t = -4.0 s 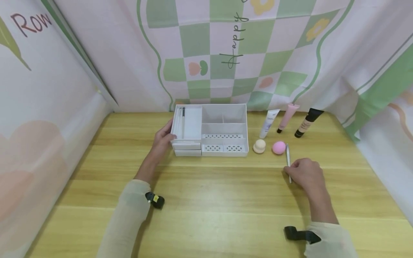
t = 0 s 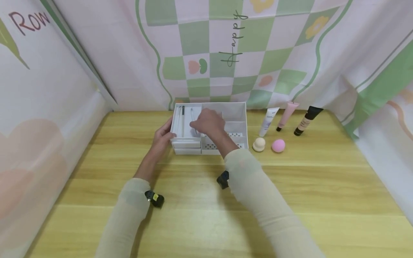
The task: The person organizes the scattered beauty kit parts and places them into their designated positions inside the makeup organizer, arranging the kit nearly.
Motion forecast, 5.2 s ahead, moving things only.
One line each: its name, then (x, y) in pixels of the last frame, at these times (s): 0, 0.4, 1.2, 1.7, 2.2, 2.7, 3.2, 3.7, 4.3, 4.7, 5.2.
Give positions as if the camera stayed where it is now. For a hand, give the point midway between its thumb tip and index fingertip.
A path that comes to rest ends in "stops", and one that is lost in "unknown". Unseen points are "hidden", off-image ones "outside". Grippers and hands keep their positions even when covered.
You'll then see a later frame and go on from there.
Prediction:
right hand: (206, 127) (205, 129) (203, 127) (205, 128) (212, 131) (218, 135) (233, 136) (257, 132) (278, 132) (291, 133) (294, 138)

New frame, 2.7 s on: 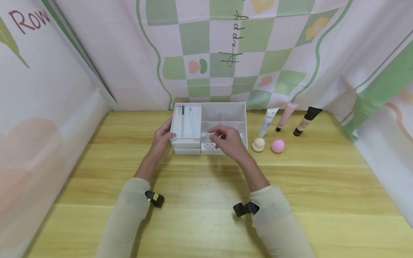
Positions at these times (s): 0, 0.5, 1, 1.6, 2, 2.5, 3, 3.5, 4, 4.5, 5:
right hand: (218, 135) (233, 136) (256, 132) (277, 132) (290, 133) (293, 139) (288, 144) (286, 145) (285, 144) (287, 142) (287, 139)

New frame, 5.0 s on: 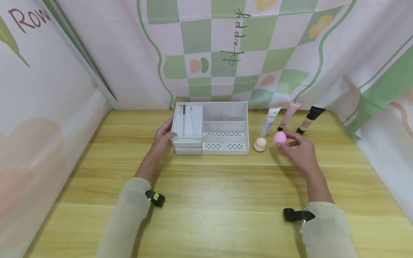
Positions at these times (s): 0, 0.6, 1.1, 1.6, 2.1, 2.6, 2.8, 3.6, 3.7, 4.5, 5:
pink makeup sponge: (280, 139) (276, 135) (260, 135) (245, 138) (235, 139) (225, 141) (222, 140) (213, 142) (213, 143) stops
right hand: (289, 139) (284, 135) (269, 135) (253, 138) (242, 141) (233, 141) (230, 141) (221, 144) stops

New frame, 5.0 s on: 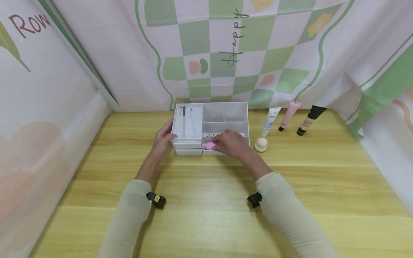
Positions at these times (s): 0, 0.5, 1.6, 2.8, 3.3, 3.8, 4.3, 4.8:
right hand: (221, 146) (225, 144) (251, 143) (274, 144) (272, 144) (272, 144) (271, 142) (271, 140)

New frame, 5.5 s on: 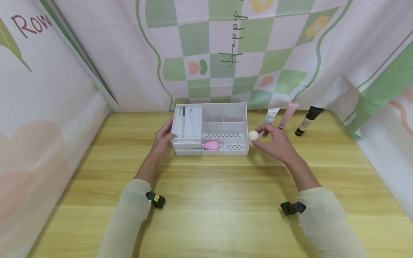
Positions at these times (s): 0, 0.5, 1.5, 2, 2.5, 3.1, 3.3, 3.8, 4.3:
beige makeup sponge: (253, 137) (247, 136) (239, 138) (236, 142) (233, 144) stops
right hand: (263, 138) (257, 138) (248, 140) (245, 141) (243, 146) (241, 146) (242, 145) (242, 145) (249, 140)

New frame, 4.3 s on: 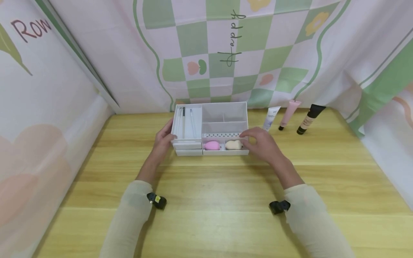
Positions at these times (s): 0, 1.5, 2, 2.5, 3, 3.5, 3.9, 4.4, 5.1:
white cosmetic tube: (270, 120) (270, 120) (270, 120) (269, 121) (269, 120) (266, 115) (262, 111) (256, 106) (238, 104)
right hand: (250, 139) (284, 122) (278, 123) (276, 124) (276, 123) (273, 118) (270, 114) (262, 110) (246, 109)

